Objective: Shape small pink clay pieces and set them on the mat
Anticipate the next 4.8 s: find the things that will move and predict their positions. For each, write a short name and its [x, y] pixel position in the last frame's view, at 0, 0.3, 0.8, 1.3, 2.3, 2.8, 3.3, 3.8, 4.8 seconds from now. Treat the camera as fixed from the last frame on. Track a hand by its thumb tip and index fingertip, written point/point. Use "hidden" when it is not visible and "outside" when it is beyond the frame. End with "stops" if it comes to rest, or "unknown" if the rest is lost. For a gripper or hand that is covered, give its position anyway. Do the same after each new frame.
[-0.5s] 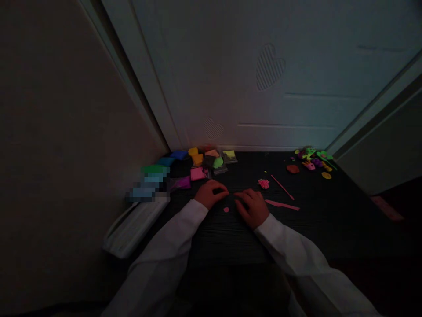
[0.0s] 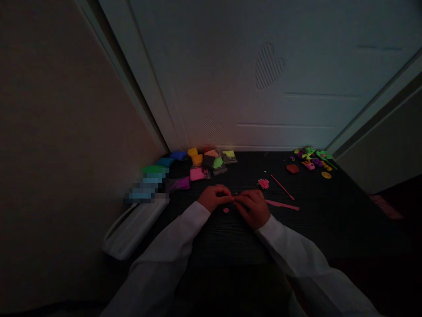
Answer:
smaller pink clay piece: [233, 198] [234, 199] [237, 200] [241, 198] [235, 208] stops
left hand: [233, 199]/[232, 198] [234, 201]/[232, 200] [226, 187]/[227, 191] [219, 183]/[219, 185] [219, 183]/[218, 185] [224, 191]/[223, 190] [222, 188]/[222, 188] stops
right hand: [237, 204]/[234, 198] [237, 204]/[234, 200] [240, 203]/[238, 199] [245, 202]/[243, 199] [236, 211]/[235, 207] [237, 212]/[235, 204] [243, 213]/[236, 206] [242, 217]/[235, 207] [245, 215]/[237, 203]

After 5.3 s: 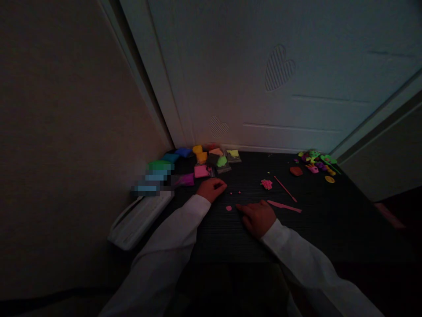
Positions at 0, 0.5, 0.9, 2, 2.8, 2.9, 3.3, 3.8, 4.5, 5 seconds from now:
left hand: [227, 186]/[226, 187] [227, 187]/[226, 187] [226, 186]/[226, 187] [226, 186]/[226, 187] [226, 186]/[226, 187] [226, 186]/[226, 187] [226, 186]/[226, 187] [228, 192]/[227, 191] [231, 195]/[232, 192] [232, 195]/[231, 193]
right hand: [245, 216]/[238, 206] [246, 213]/[239, 204] [246, 214]/[239, 208] [245, 215]/[239, 209] [244, 216]/[237, 207] [244, 216]/[237, 207] [245, 215]/[238, 204] [246, 212]/[239, 202] [246, 186]/[241, 181] [245, 190]/[240, 187]

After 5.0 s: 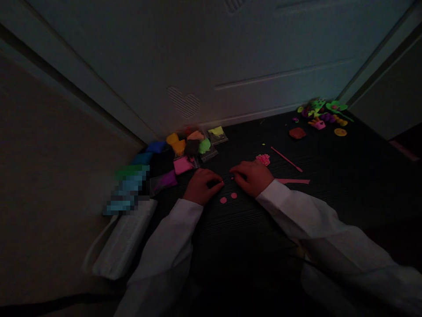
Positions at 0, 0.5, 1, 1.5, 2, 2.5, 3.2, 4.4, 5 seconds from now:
left hand: [224, 185]/[222, 181] [220, 184]/[222, 180] [214, 182]/[219, 181] [215, 179]/[218, 178] [214, 179]/[218, 178] [214, 180]/[217, 179] [216, 202]/[215, 197] [225, 205]/[221, 202] [224, 203]/[220, 202]
right hand: [236, 175]/[231, 172] [238, 183]/[231, 177] [229, 193]/[226, 190] [224, 203]/[218, 198] [224, 204]/[218, 201] [231, 188]/[223, 185] [238, 179]/[231, 176] stops

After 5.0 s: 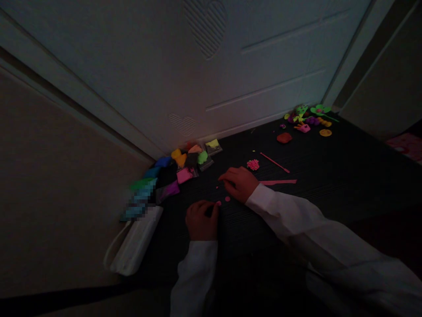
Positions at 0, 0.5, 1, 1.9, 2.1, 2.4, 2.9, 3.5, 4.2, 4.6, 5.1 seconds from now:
right hand: [226, 183]/[219, 181] [226, 184]/[219, 182] [218, 200]/[217, 197] [217, 204]/[216, 202] stops

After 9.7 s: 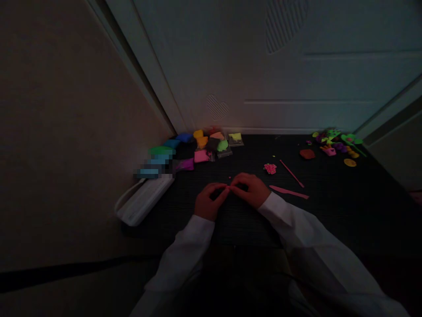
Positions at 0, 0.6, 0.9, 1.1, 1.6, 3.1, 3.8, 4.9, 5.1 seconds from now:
left hand: [227, 192]/[227, 188] [228, 193]/[228, 189] [220, 188]/[221, 185] [218, 187]/[219, 184] [220, 189]/[221, 187] [224, 195]/[228, 191] stops

